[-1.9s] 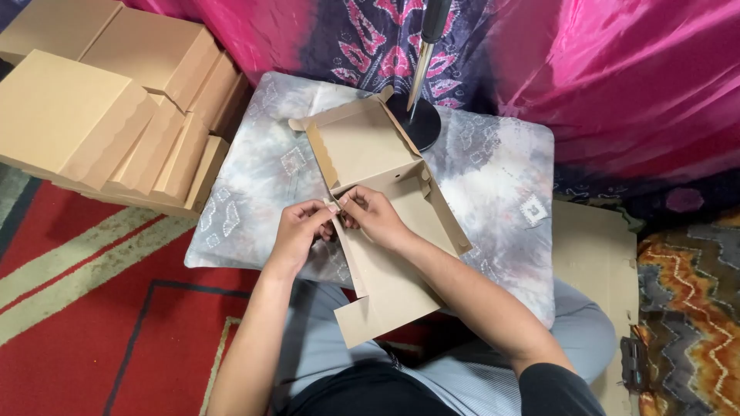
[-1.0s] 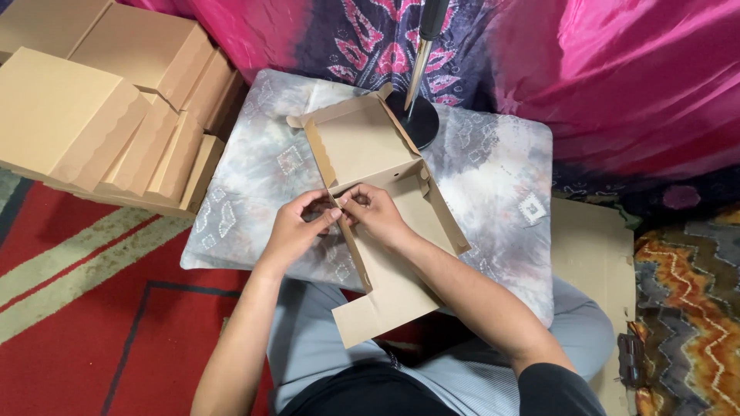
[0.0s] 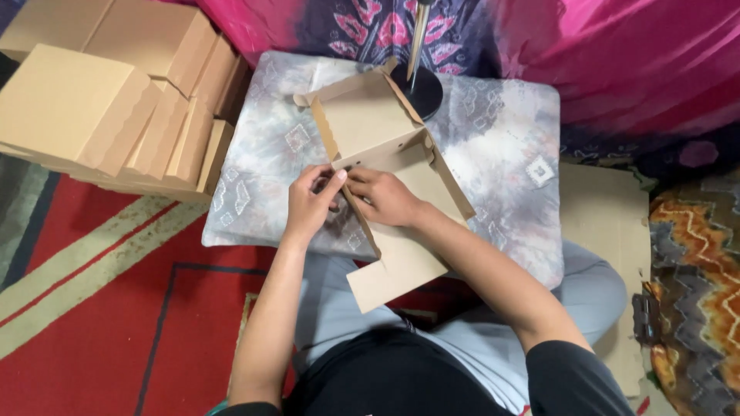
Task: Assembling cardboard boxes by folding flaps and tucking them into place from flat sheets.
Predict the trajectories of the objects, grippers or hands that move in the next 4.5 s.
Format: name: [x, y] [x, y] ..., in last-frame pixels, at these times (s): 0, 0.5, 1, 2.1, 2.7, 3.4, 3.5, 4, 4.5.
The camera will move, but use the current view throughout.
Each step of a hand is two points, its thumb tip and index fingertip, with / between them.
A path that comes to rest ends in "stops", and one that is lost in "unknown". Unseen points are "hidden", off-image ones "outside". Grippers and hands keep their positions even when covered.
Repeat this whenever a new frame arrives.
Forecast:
brown cardboard box with scalloped lid: [387, 171] [380, 178] [359, 203] [362, 215] [363, 209] [360, 209] [361, 210] [361, 210] [364, 191]
left hand: [348, 172]/[339, 171] [329, 184]/[329, 174] [314, 187]/[308, 164] [396, 267]/[383, 244] [411, 261]/[397, 235] [411, 257]/[416, 256] [411, 259]/[415, 257] [410, 261]/[417, 259] [413, 256]/[410, 255]
right hand: [345, 196]/[352, 197] [400, 283]/[392, 259] [433, 300]/[447, 275] [425, 259]/[422, 261] [420, 253]/[417, 261] [420, 256]/[419, 266] [421, 256]/[420, 265] [421, 257]/[418, 266] [431, 250]/[425, 259]

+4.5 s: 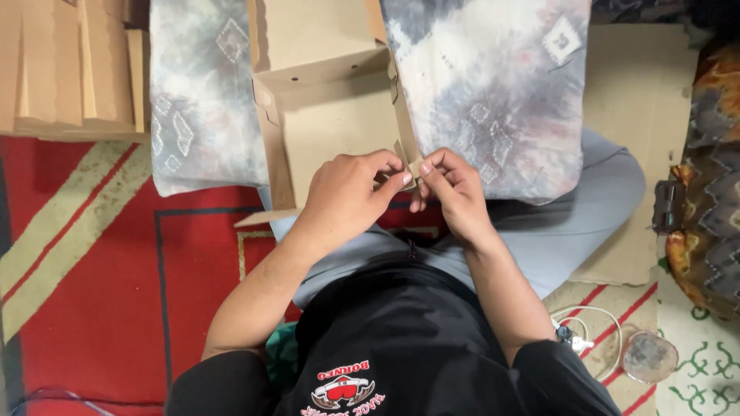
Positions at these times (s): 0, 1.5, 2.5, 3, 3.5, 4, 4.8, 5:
brown cardboard box with scalloped lid: [331, 98] [328, 170] [340, 166] [343, 215] [358, 232] [352, 191] [341, 189] [338, 188]
left hand: [402, 176]/[399, 175] [373, 56]/[372, 59] [414, 177]/[380, 148] [348, 177]/[352, 176] [334, 172]/[344, 171] [381, 185]/[378, 177] [396, 195]/[387, 187] [393, 193]/[393, 189]
right hand: [426, 164]/[420, 175] [477, 204]/[478, 145] [408, 189]/[429, 141] [407, 216]/[404, 177] [435, 227]/[419, 189] [430, 168]/[423, 164] [408, 167]/[405, 167] [405, 172]/[404, 173]

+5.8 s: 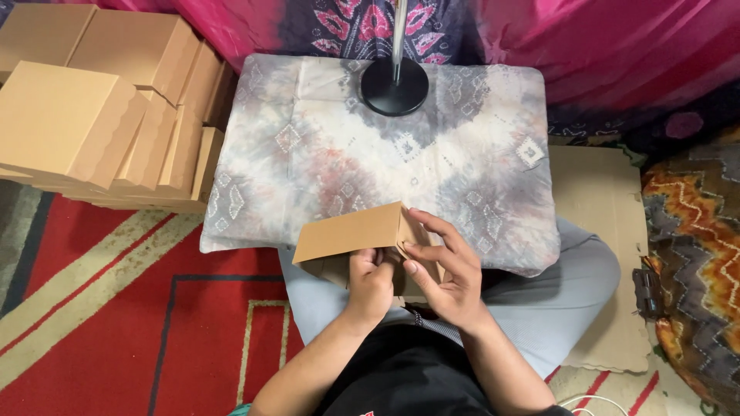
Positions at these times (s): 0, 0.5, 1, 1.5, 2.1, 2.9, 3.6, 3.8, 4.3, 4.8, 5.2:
brown cardboard box with scalloped lid: [361, 245] [362, 243] [362, 247] [365, 239] [357, 186] [364, 181] [361, 175] [361, 175] [363, 170] stops
left hand: [397, 247]/[402, 225] [402, 243]/[403, 226] [413, 259]/[408, 257] [336, 189]/[345, 218] [350, 121]/[340, 103] [421, 273]/[412, 278] [420, 277]/[417, 282] [413, 274]/[409, 277] [403, 270]/[397, 275] [402, 259]/[399, 267] [405, 260]/[402, 264]
right hand: [408, 260]/[407, 248] [406, 263]/[399, 240] [404, 272]/[396, 252] [408, 297]/[430, 223] [420, 263]/[425, 212] [413, 229]/[424, 189] [416, 227]/[423, 193] [420, 225]/[424, 199] [418, 223]/[421, 203] [406, 252]/[418, 233] [413, 255]/[423, 233]

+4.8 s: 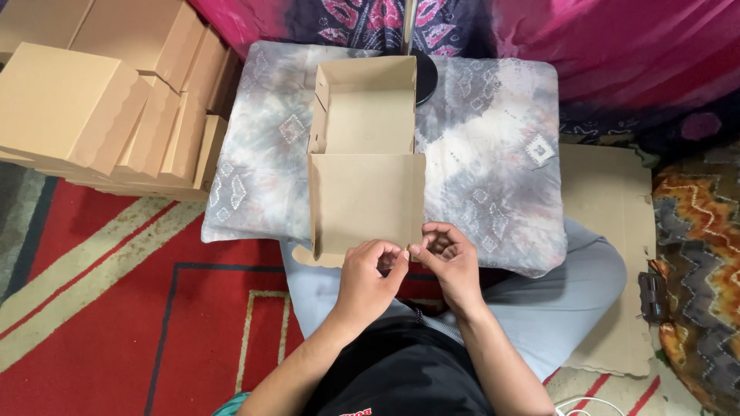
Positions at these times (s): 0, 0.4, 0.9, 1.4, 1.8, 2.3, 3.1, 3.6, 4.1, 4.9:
brown cardboard box with scalloped lid: [367, 161] [366, 161] [366, 161] [366, 159] [363, 157] [362, 156] [364, 133] [378, 153] [401, 214] [370, 237]
left hand: [406, 254]/[402, 262] [409, 255]/[406, 259] [410, 256]/[408, 254] [412, 255]/[411, 253] [406, 256]/[407, 248] [404, 254]/[415, 221] [403, 199]/[435, 212] [431, 155]/[435, 157] [398, 100]/[397, 105] [422, 176]/[397, 169]
right hand: [410, 247]/[423, 228] [417, 250]/[428, 228] [413, 251]/[425, 231] [415, 249]/[422, 238] [415, 251]/[415, 241] [414, 254]/[411, 242] [421, 293]/[441, 240] [392, 291]/[471, 242] [413, 276]/[502, 249] [420, 206]/[452, 171]

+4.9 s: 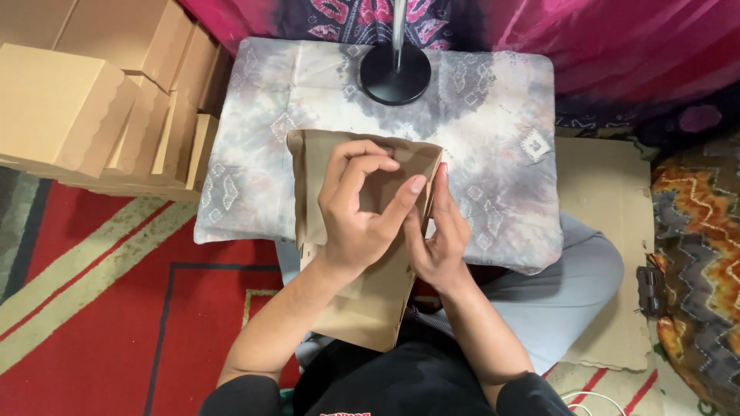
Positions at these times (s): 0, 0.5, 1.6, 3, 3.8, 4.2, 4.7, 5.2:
brown cardboard box with scalloped lid: [364, 237] [353, 245] [355, 245] [337, 255] [339, 259] [368, 265] [362, 229] [350, 164]
left hand: [416, 175]/[389, 168] [416, 157]/[420, 158] [426, 200]/[428, 196] [413, 217]/[426, 203] [408, 229]/[407, 227] [338, 321]/[315, 325] [289, 222]/[281, 174] [267, 123]/[254, 88]
right hand: [416, 204]/[448, 168] [417, 203]/[426, 178] [440, 188]/[440, 185] [424, 220]/[427, 210] [424, 225]/[433, 209] [464, 219]/[472, 213] [494, 162]/[508, 147] [428, 82]/[425, 64]

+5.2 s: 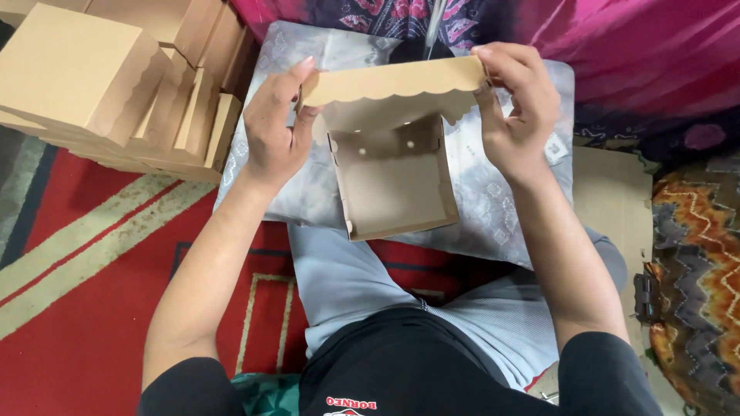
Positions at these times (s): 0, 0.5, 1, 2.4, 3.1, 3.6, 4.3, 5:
brown cardboard box with scalloped lid: [393, 148] [395, 169] [393, 182] [381, 185] [381, 184] [373, 166] [384, 164] [360, 110]
left hand: [315, 102]/[308, 65] [349, 187]/[365, 190] [348, 244]/[367, 225] [364, 252]/[363, 227] [344, 236]/[320, 201] [339, 225]/[316, 186] [347, 212]/[328, 183] [303, 156]/[293, 130]
right hand: [478, 74]/[480, 56] [469, 170]/[436, 172] [465, 214]/[434, 208] [449, 227]/[421, 216] [427, 238]/[440, 190] [433, 208]/[435, 176] [429, 206]/[428, 176] [413, 164]/[418, 131]

